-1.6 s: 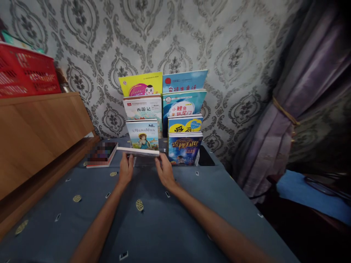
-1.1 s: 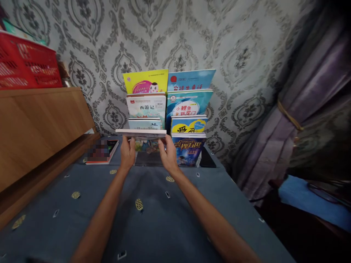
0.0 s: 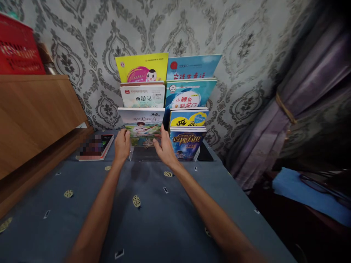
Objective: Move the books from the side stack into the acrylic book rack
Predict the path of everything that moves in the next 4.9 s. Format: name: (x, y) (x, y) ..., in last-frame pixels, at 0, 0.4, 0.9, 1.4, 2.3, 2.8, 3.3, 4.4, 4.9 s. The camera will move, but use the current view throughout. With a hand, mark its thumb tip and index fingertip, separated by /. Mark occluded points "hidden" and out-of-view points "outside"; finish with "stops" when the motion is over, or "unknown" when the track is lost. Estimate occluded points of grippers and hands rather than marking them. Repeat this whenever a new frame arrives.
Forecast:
left hand: (128, 132)/(131, 135) (128, 132)/(131, 135) (129, 132)/(128, 127) (134, 114)/(133, 101) (130, 122)/(130, 108) (129, 128)/(130, 127) (129, 129)/(130, 131) (129, 128)/(130, 129) (128, 128)/(130, 127)
right hand: (153, 138)/(160, 121) (153, 139)/(160, 123) (155, 138)/(161, 121) (155, 138)/(161, 121) (155, 141)/(156, 129) (153, 143)/(156, 130) (153, 143)/(156, 130) (152, 137)/(156, 123) (152, 137)/(156, 124)

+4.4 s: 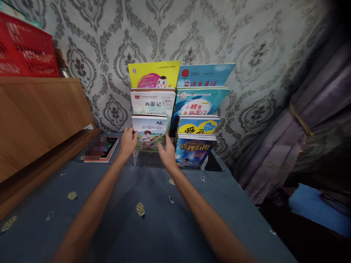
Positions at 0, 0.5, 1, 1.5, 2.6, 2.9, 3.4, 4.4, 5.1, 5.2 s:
black book with red title band: (101, 148) (101, 148) (101, 148) (101, 148) (102, 152) (102, 154) (102, 156) (106, 173) (126, 196) (132, 198)
left hand: (136, 132)/(137, 133) (135, 132)/(137, 131) (131, 162)/(134, 158) (132, 168)/(135, 165) (113, 158)/(104, 151) (108, 160)/(105, 155) (107, 158)/(102, 160) (109, 163)/(104, 156) (123, 181)/(114, 177) (126, 183)/(117, 182)
right hand: (159, 143)/(164, 129) (159, 143)/(163, 129) (156, 175)/(157, 158) (156, 194)/(153, 177) (154, 196)/(150, 184) (154, 197)/(150, 186) (155, 195)/(149, 188) (154, 196)/(149, 188) (154, 193)/(150, 186) (155, 191)/(150, 184)

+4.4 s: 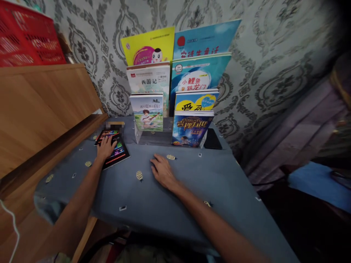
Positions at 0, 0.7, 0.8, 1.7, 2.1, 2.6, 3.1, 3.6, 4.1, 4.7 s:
black book with red title band: (114, 150) (129, 166) (133, 166) (141, 165) (144, 169) (150, 176) (151, 177) (152, 177) (152, 176) (154, 173)
left hand: (115, 142)/(112, 137) (127, 155)/(120, 153) (129, 157)/(122, 156) (127, 154)/(129, 149) (138, 152)/(141, 148) (152, 145)/(153, 147) (141, 156)/(144, 155) (142, 157)/(145, 155) (143, 158)/(146, 155) (149, 161)/(153, 155)
right hand: (152, 167)/(149, 161) (152, 165)/(149, 160) (152, 163)/(150, 158) (155, 163)/(152, 158) (158, 175)/(157, 170) (160, 194)/(156, 186) (148, 166)/(144, 159) (152, 163)/(149, 154) (166, 164)/(161, 156) (165, 161)/(161, 155)

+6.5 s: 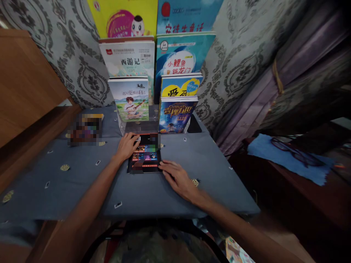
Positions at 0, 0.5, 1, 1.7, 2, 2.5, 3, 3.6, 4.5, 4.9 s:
black book with red title band: (145, 153) (145, 152) (144, 152) (145, 152) (145, 158) (147, 180) (146, 192) (148, 144) (149, 157) (149, 157)
left hand: (139, 140)/(140, 136) (138, 140)/(140, 137) (137, 141)/(140, 137) (135, 141)/(138, 137) (136, 146)/(140, 142) (137, 163)/(141, 156) (135, 170)/(141, 164) (132, 149)/(137, 149) (132, 144)/(134, 141) (136, 143)/(138, 141)
right hand: (164, 172)/(156, 168) (126, 189)/(121, 178) (151, 186)/(143, 176) (162, 178)/(154, 166) (160, 189)/(154, 175) (166, 212)/(157, 204) (167, 221)/(156, 216) (164, 128)/(165, 135) (157, 138)/(156, 138) (160, 139)/(159, 134)

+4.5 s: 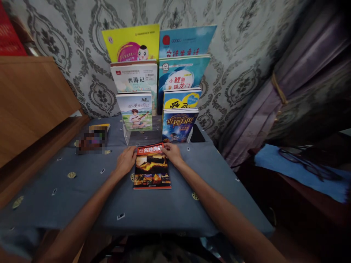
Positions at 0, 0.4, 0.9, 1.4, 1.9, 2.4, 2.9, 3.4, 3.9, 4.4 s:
black book with red title band: (152, 167) (152, 167) (153, 166) (152, 167) (152, 167) (152, 167) (151, 166) (148, 165) (145, 162) (146, 163)
left hand: (135, 153)/(138, 150) (139, 152)/(142, 150) (138, 153)/(142, 152) (138, 152)/(142, 151) (153, 151)/(156, 149) (152, 152)/(156, 149) (152, 152)/(156, 149) (148, 150)/(151, 149) (145, 148)/(148, 148) (153, 150)/(149, 149)
right hand: (160, 148)/(159, 148) (163, 149)/(162, 143) (144, 155)/(136, 149) (163, 154)/(155, 148) (165, 154)/(156, 147) (170, 165)/(159, 160) (172, 191)/(162, 183) (165, 185)/(156, 181) (159, 180)/(152, 176) (161, 154)/(156, 147)

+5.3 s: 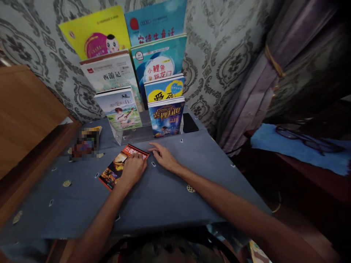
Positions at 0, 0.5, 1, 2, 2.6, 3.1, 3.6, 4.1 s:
left hand: (145, 159)/(142, 159) (144, 158)/(141, 160) (144, 160)/(141, 158) (122, 170)/(118, 165) (130, 186)/(131, 174) (127, 183)/(132, 174) (129, 185)/(132, 174) (122, 165)/(125, 160)
right hand: (154, 152)/(146, 144) (153, 152)/(147, 143) (150, 156)/(143, 151) (141, 152)/(137, 148) (140, 154)/(136, 149) (140, 170)/(133, 168) (137, 178)/(131, 178) (135, 178)/(131, 174)

